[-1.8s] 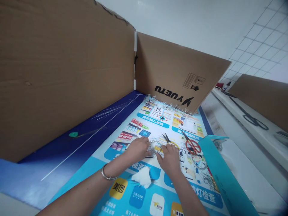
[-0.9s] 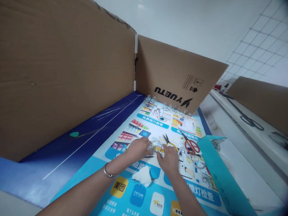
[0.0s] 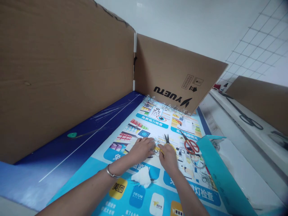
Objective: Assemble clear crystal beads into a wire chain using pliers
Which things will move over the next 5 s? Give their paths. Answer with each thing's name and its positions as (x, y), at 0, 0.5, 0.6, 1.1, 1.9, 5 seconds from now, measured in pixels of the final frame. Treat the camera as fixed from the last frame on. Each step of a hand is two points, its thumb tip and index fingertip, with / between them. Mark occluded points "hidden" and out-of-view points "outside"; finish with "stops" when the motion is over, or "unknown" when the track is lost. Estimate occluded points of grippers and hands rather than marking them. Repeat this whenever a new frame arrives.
left hand: (154, 152)/(157, 145) (154, 152)/(157, 143) (153, 152)/(157, 144) (153, 152)/(155, 143) (156, 146)/(156, 139) (139, 180)/(139, 175)
right hand: (162, 152)/(159, 144) (162, 151)/(160, 148) (161, 150)/(160, 149) (162, 149)/(161, 146) (165, 151)/(162, 148) (171, 151)/(167, 152)

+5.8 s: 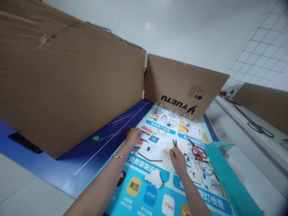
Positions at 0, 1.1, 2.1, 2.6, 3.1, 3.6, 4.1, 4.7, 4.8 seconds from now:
crumpled white tissue: (154, 178) (154, 178) (154, 178) (152, 179) (158, 182) (156, 184) (177, 180) (190, 185) (191, 181)
bundle of thin wire pins: hidden hidden hidden hidden hidden (154, 181) (154, 181) (164, 182) (164, 182)
left hand: (142, 134)/(142, 132) (148, 148)/(151, 145) (156, 152)/(160, 146) (154, 150)/(157, 146) (154, 150)/(157, 147) (154, 150)/(156, 146) (156, 149)/(158, 146) (161, 189)/(161, 182) (161, 189)/(161, 183)
right hand: (172, 151)/(170, 153) (167, 156)/(165, 153) (162, 157)/(161, 151) (154, 183)/(153, 171) (158, 176)/(157, 172) (156, 180)/(160, 177) (176, 176)/(175, 174) (186, 175)/(189, 177) (184, 170)/(188, 173)

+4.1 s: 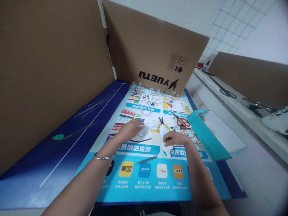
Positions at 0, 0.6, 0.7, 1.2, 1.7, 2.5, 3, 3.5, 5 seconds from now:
crumpled white tissue: (168, 149) (179, 149) (179, 146) stops
bundle of thin wire pins: (147, 160) (154, 157) (155, 156) (156, 155) (152, 157) stops
left hand: (143, 128)/(145, 125) (154, 161)/(153, 155) (154, 161)/(153, 156) (154, 154)/(151, 156) (150, 154)/(150, 156) (148, 136)/(150, 137) stops
right hand: (167, 146)/(165, 145) (175, 142)/(178, 143) (172, 139)/(177, 140) (153, 136)/(156, 138) (152, 136)/(155, 138) (152, 136)/(151, 138) (156, 133)/(154, 133) (155, 136)/(154, 138) (155, 136)/(154, 136)

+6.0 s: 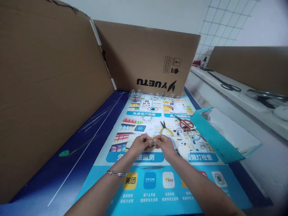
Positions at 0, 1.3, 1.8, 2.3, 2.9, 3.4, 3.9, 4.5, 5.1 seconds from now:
bundle of thin wire pins: (153, 167) (153, 167) (149, 168) (150, 168) (148, 159) (149, 160) stops
right hand: (156, 139)/(155, 140) (156, 139)/(155, 140) (156, 170)/(157, 168) (157, 167)/(157, 166) (156, 156)/(157, 158) (159, 159)/(159, 160) (159, 151)/(159, 153) (158, 145)/(159, 146) (157, 145)/(157, 146)

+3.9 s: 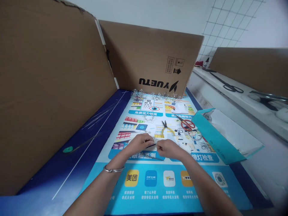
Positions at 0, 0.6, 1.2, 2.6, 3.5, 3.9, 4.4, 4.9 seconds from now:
clear crystal bead with wire pin: (155, 141) (155, 140) (154, 140) (155, 140) (156, 140) (149, 137) (149, 137) (157, 146)
left hand: (153, 142)/(154, 144) (152, 143)/(152, 145) (152, 143)/(152, 146) (154, 141)/(154, 142) (156, 140)/(155, 142) (149, 139)/(150, 140) (149, 139)/(150, 137) (156, 149)/(157, 151)
right hand: (161, 150)/(160, 151) (160, 144)/(160, 145) (158, 143)/(158, 145) (157, 140)/(156, 140) (158, 139)/(157, 139) (154, 154)/(156, 153) (156, 158)/(157, 159) (161, 150)/(160, 152)

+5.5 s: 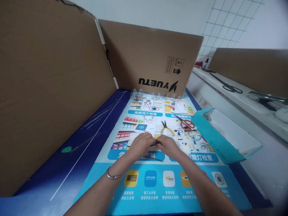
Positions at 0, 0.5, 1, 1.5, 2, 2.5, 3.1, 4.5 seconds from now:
right hand: (158, 144)/(157, 145) (158, 143)/(157, 144) (158, 143)/(157, 145) (159, 141)/(157, 143) (159, 140)/(157, 142) (158, 138)/(158, 139) stops

